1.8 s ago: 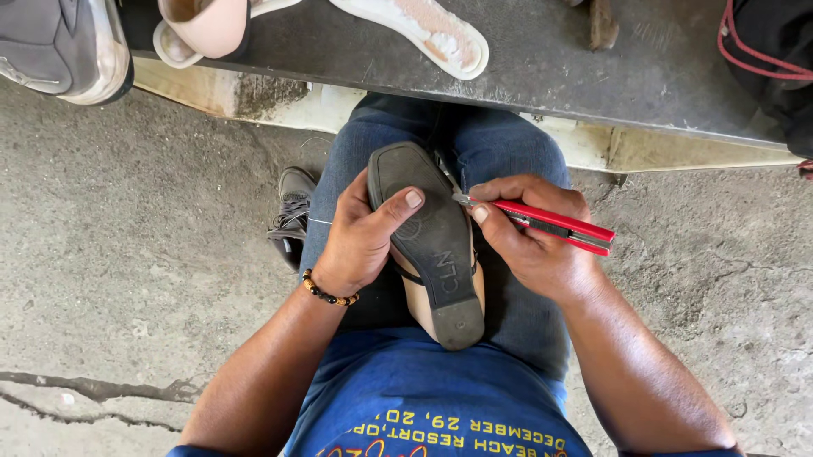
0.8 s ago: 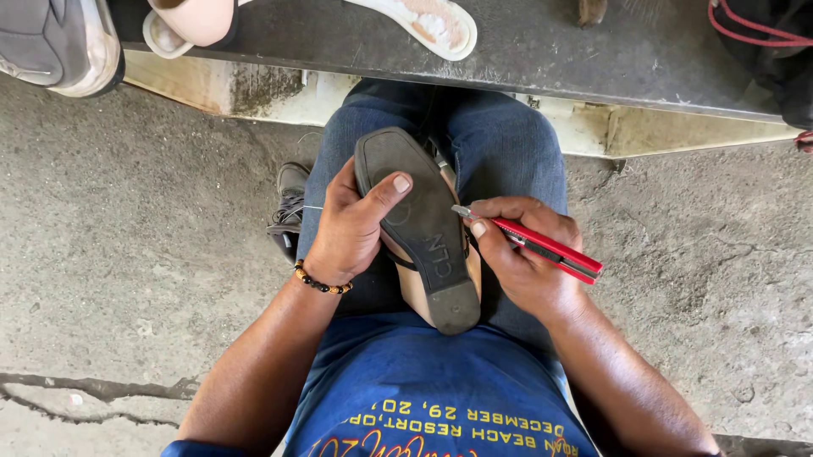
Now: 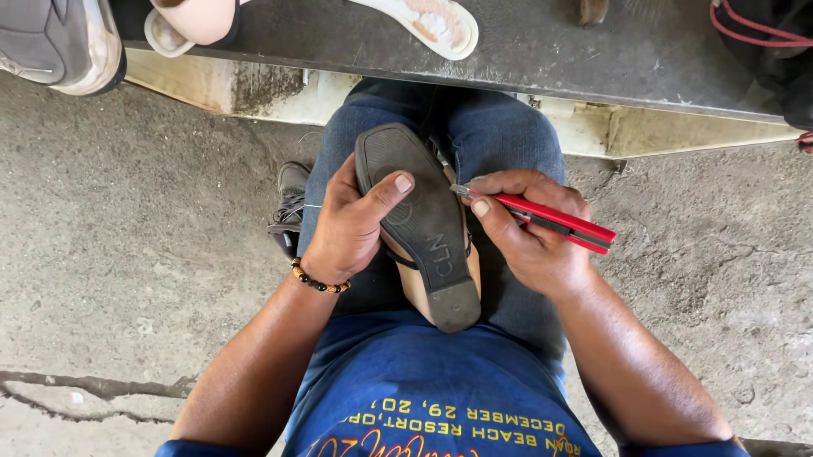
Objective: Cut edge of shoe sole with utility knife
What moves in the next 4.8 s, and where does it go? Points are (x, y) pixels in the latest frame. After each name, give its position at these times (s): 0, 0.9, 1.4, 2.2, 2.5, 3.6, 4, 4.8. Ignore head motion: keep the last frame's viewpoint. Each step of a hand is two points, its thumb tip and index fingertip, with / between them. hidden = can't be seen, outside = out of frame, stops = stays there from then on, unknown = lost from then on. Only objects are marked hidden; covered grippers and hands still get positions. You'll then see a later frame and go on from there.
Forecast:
beige shoe with black sole: (420, 227) (420, 227) (418, 228) (418, 227) (418, 227) (561, 252) (509, 229) (496, 240)
red utility knife: (539, 217) (538, 240) (536, 259) (533, 281) (535, 285) (701, 230) (620, 243) (573, 249)
left hand: (416, 176)/(403, 155) (412, 180)/(401, 159) (409, 180)/(399, 161) (408, 177)/(399, 158) (408, 176)/(400, 158) (454, 308)/(500, 195) (501, 232)/(504, 220) (480, 226)/(485, 216)
right hand: (480, 198)/(482, 187) (484, 219)/(485, 209) (482, 234)/(485, 224) (481, 255)/(484, 245) (484, 262)/(484, 253) (656, 198)/(653, 178) (564, 214)/(557, 198) (522, 218)/(524, 209)

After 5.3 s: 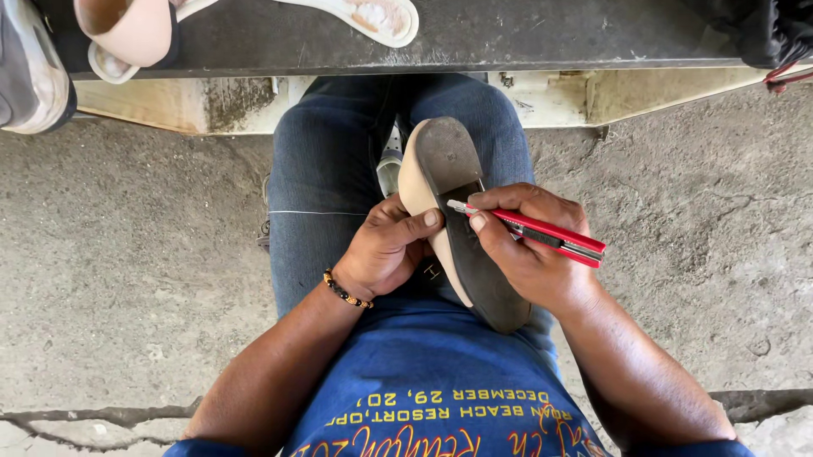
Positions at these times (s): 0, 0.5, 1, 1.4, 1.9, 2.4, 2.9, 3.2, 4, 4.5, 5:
red utility knife: (533, 231) (542, 254) (545, 264) (549, 278) (555, 296) (561, 309) (566, 322) (569, 329) (567, 281) stops
left hand: (443, 215)/(445, 204) (443, 216)/(446, 207) (442, 217)/(444, 208) (441, 216)/(442, 207) (444, 212)/(445, 204) (443, 212)/(446, 203) (443, 210)/(446, 203) (444, 209)/(447, 202) (461, 281)/(441, 278) (462, 292)/(459, 292) (424, 268)/(420, 264)
right hand: (479, 209)/(480, 201) (487, 234)/(488, 227) (490, 242)/(491, 233) (493, 256)/(495, 252) (497, 278)/(500, 271) (501, 291)/(503, 285) (504, 307)/(509, 300) (508, 315)/(512, 311) (514, 261)/(509, 246) (517, 256)/(510, 240) (521, 255)/(514, 239)

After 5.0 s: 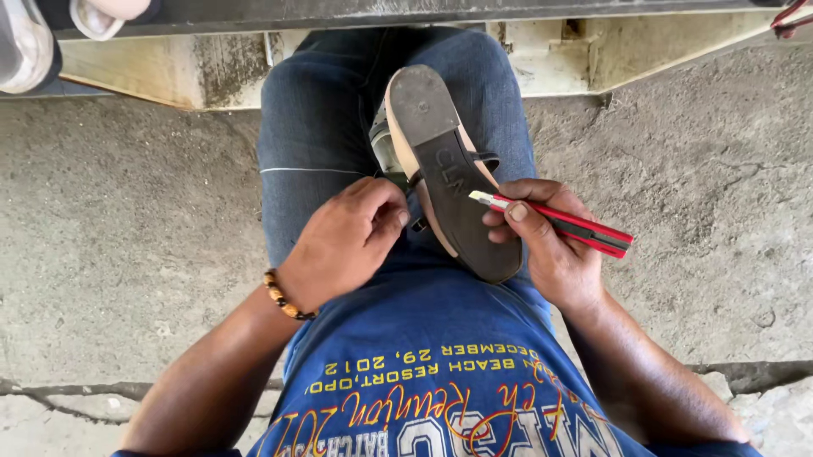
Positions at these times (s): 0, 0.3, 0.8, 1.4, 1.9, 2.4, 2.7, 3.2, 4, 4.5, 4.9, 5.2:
beige shoe with black sole: (452, 175) (453, 174) (454, 175) (454, 176) (452, 174) (451, 177) (452, 176) (451, 177) (429, 190) (451, 196) (421, 164) (414, 150)
red utility knife: (556, 222) (554, 225) (552, 226) (552, 223) (552, 225) (550, 225) (551, 224) (551, 223) (694, 172) (589, 109) (559, 166) (558, 190)
left hand: (412, 218)/(408, 215) (455, 214)/(425, 227) (446, 200)/(425, 215) (427, 217)/(442, 209) (398, 197)/(405, 195) (440, 189)/(418, 197) (392, 144)/(380, 154) (370, 154)/(360, 132) (413, 158)/(454, 120) (447, 253)/(454, 185) (433, 184)/(436, 169) (444, 215)/(447, 187)
right hand: (509, 202)/(503, 189) (506, 206)/(501, 192) (499, 208)/(496, 194) (499, 205)/(495, 192) (501, 206)/(496, 192) (501, 205)/(496, 191) (502, 205)/(497, 193) (501, 204)/(496, 191) (634, 136)/(628, 114) (549, 74)/(550, 59) (521, 132)/(516, 118) (521, 164)/(509, 151)

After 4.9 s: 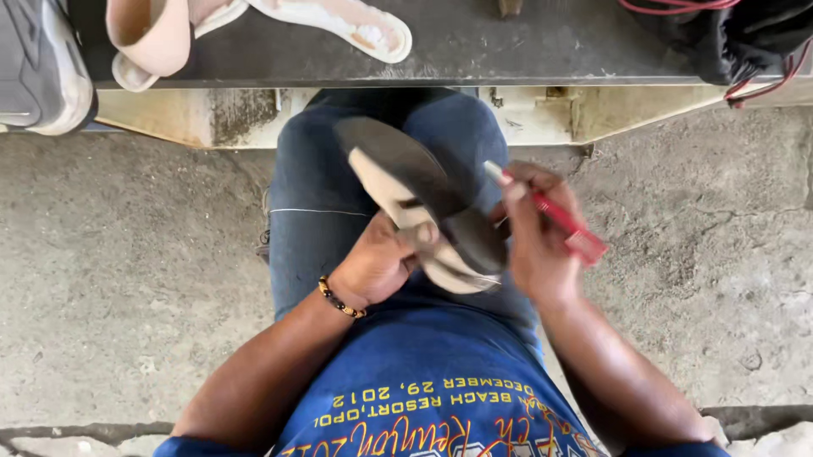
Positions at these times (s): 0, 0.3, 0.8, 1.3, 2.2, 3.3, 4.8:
beige shoe with black sole: (424, 206) (418, 193) (430, 189) (430, 189) (427, 187) (427, 189) (472, 228)
red utility knife: (549, 212) (548, 233) (551, 252) (547, 252) (549, 261) (559, 297) (532, 196)
left hand: (435, 224)/(438, 210) (445, 252)/(447, 227) (461, 249)/(454, 234) (462, 246)/(455, 233) (460, 245)/(454, 232) (457, 241)/(451, 234) (425, 181)/(443, 171)
right hand: (515, 182)/(510, 170) (515, 209)/(504, 197) (500, 230)/(497, 219) (501, 229)/(500, 220) (505, 242)/(504, 231) (516, 272)/(512, 261) (491, 172)/(480, 166)

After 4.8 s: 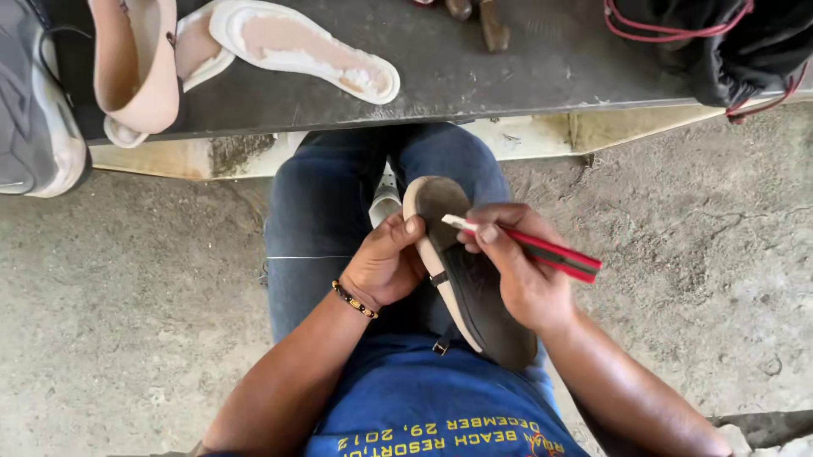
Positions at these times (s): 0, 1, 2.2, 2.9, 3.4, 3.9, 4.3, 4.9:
red utility knife: (527, 246) (509, 219) (524, 252) (546, 258) (547, 260) (519, 270) (521, 273) (508, 296)
left hand: (421, 223)/(439, 210) (428, 223)/(438, 215) (426, 223)/(439, 211) (438, 216)/(403, 227) (411, 221)/(407, 178) (419, 230)/(415, 177) stops
right hand: (485, 223)/(473, 215) (456, 198)/(457, 191) (465, 237)/(470, 231) (502, 238)/(499, 229) (498, 245)/(496, 234) (459, 253)/(465, 241) (464, 254)/(468, 241) (457, 265)/(456, 260)

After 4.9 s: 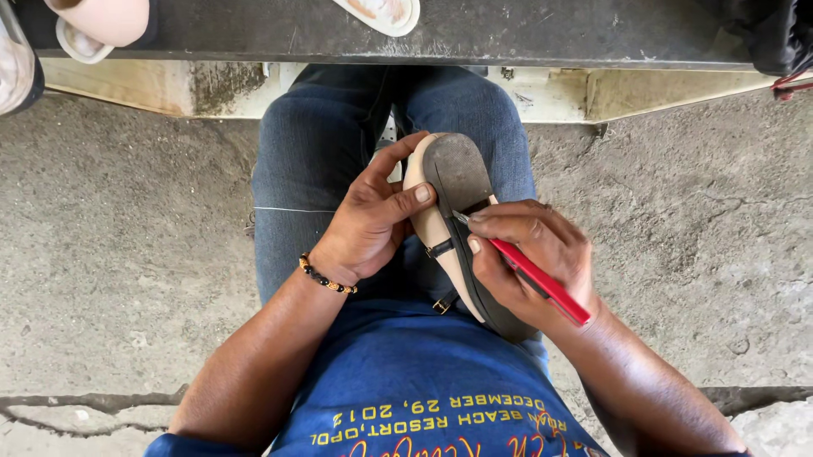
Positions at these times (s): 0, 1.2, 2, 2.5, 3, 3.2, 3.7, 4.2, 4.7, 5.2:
beige shoe with black sole: (470, 237) (469, 237) (456, 221) (434, 213) (380, 203) (381, 199) (380, 201) (383, 212) (388, 228) (392, 236)
red utility knife: (528, 272) (532, 263) (705, 250) (649, 228) (599, 184) (588, 182) (584, 185) (588, 198) (593, 231) (589, 258)
left hand: (433, 188)/(427, 136) (433, 187)/(427, 136) (453, 149)/(488, 77) (455, 235)/(441, 120) (429, 245)/(438, 167) (431, 242)/(441, 164) (430, 245)/(444, 165) (436, 251)/(440, 174) (445, 260)/(448, 182) (450, 265)/(447, 186)
right hand: (473, 234)/(474, 229) (474, 229)/(479, 222) (652, 213)/(648, 194) (598, 199)/(588, 177) (524, 185)/(517, 167) (511, 184)/(503, 174) (508, 187)/(499, 173) (511, 195)/(508, 185) (520, 213)/(517, 205) (523, 228)/(521, 222)

